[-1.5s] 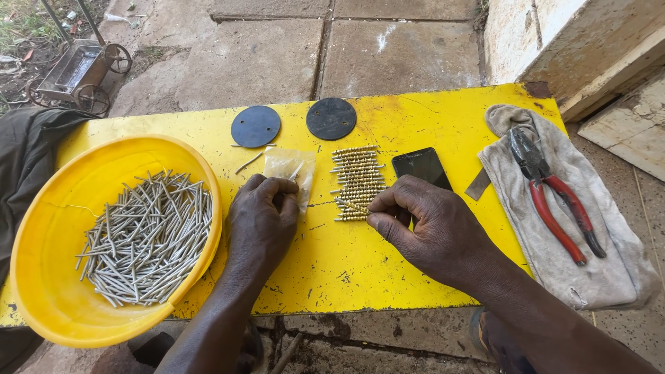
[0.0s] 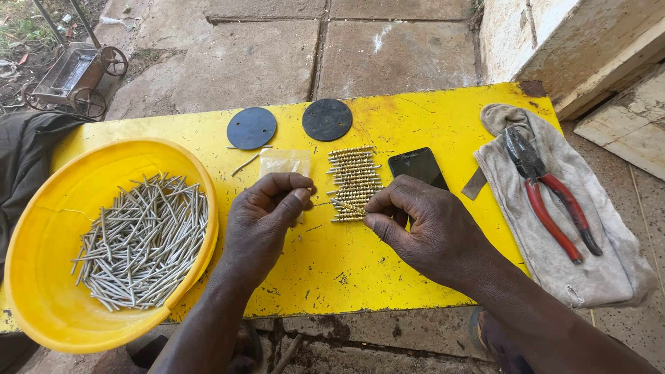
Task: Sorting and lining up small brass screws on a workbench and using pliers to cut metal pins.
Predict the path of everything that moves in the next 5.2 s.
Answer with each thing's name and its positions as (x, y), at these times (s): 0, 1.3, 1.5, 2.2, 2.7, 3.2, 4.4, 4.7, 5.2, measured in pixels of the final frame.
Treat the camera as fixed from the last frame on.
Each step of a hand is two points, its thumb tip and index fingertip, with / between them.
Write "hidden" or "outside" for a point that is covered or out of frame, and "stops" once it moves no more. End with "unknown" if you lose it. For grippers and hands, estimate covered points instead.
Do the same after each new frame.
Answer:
metal pin with gold beads: (351, 208) (349, 207) (347, 211) (348, 214) (345, 210) (349, 206) (351, 202) (358, 193) (364, 189)
left hand: (305, 195)/(309, 187) (324, 207)/(333, 192) (327, 210)/(331, 198) (331, 215)/(333, 205) (323, 212)/(326, 203) (288, 197)/(294, 184) (300, 197)/(306, 191) (292, 201)/(308, 196) (303, 205)/(309, 201)
right hand: (372, 218)/(372, 220) (369, 220)/(368, 219) (366, 224)/(364, 222) (366, 223)/(364, 220) (365, 222)/(363, 215) (371, 215)/(370, 210) (373, 213)/(373, 212) (380, 207)/(379, 202) (384, 204)/(383, 197)

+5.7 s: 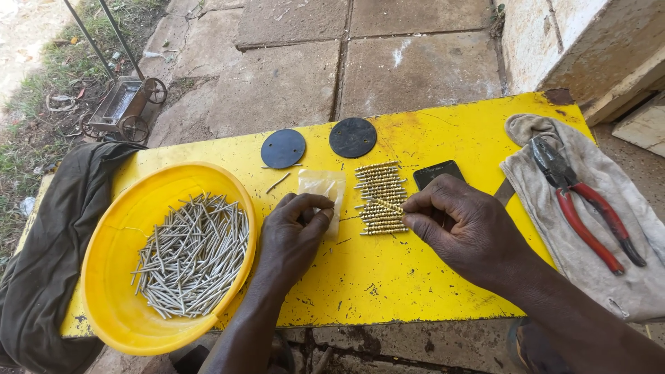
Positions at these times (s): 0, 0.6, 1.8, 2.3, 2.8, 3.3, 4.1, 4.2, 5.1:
metal pin with gold beads: (390, 207) (375, 216) (379, 213) (380, 213) (381, 214) (375, 218) (376, 218) (376, 220) (383, 216)
left hand: (328, 211)/(332, 208) (347, 215)/(351, 205) (334, 219)/(338, 211) (332, 221)/(339, 215) (333, 210)/(336, 206) (349, 218)/(353, 208) (357, 224)/(355, 221) (355, 220)/(353, 217) (322, 214)/(329, 202)
right hand: (409, 218)/(408, 213) (397, 227)/(395, 225) (400, 224)/(399, 221) (401, 224)/(400, 223) (402, 227)/(399, 224) (399, 231)/(398, 230) (399, 227)/(393, 220) (400, 229)/(393, 219) (406, 222)/(404, 219)

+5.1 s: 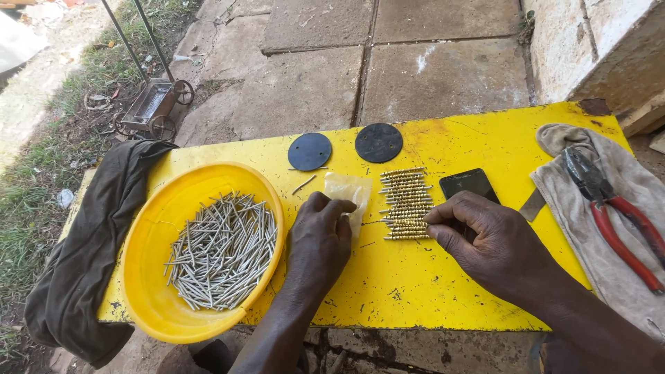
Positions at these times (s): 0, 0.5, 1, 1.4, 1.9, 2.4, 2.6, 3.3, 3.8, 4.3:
left hand: (346, 216)/(353, 205) (353, 221)/(358, 207) (345, 218)/(344, 206) (343, 215)/(353, 203) (351, 212)/(351, 204) (343, 213)/(352, 209) (345, 213)/(355, 201) (362, 209)/(364, 205) (376, 217)/(377, 210) (377, 217)/(378, 210)

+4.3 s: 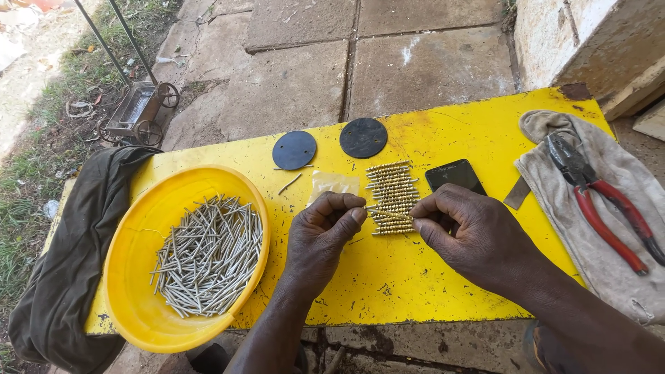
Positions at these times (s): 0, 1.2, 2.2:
left hand: (363, 213)/(364, 206) (338, 212)/(341, 200) (363, 212)/(367, 206)

